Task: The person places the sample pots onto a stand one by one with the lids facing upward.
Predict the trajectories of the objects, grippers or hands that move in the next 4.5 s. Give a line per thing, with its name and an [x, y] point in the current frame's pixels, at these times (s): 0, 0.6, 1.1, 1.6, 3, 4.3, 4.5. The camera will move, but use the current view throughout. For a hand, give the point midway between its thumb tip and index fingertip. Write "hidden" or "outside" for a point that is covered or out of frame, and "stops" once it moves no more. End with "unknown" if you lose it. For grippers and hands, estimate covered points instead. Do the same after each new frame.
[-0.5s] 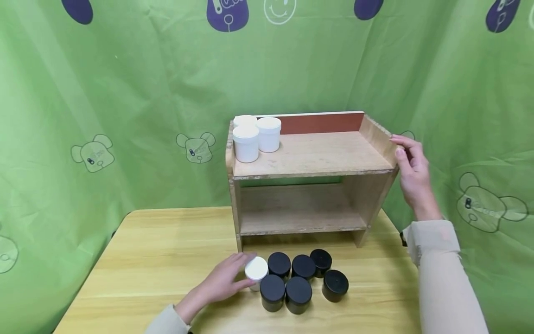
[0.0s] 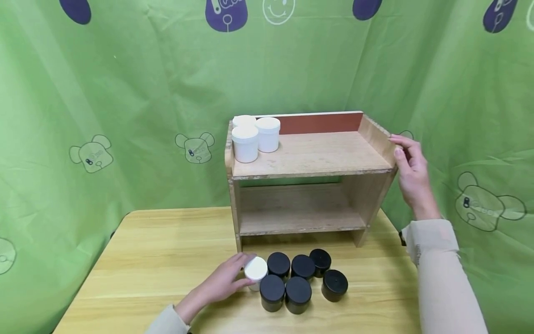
white sample pot: [255, 272] [254, 269] [253, 265] [254, 258] [263, 215] [268, 156] [271, 151]
left hand: [269, 265] [267, 263] [265, 258] [266, 252] [273, 213] [278, 152] [281, 146]

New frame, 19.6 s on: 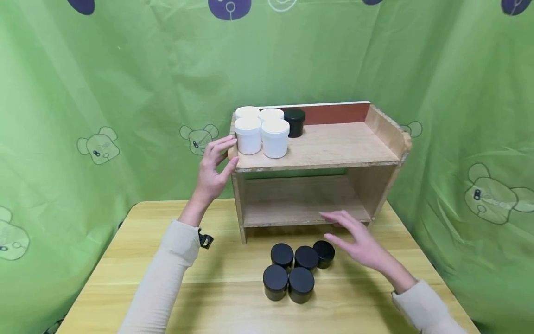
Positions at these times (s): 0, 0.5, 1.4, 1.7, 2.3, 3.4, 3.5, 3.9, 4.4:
black sample pot: [324, 254] [324, 254] [324, 254] [325, 253] [327, 241] [323, 214] [323, 210] [323, 193] [321, 159]
right hand: [336, 223] [334, 243] [331, 249] [332, 248] [335, 237] [330, 209] [331, 205] [331, 188] [332, 152]

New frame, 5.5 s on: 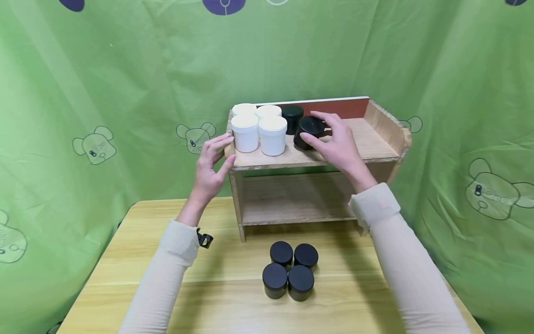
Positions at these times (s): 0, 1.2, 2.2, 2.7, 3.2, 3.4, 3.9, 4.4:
right hand: [319, 124] [312, 124] [314, 124] [328, 135] [340, 162] [336, 177] [325, 215] [321, 236]

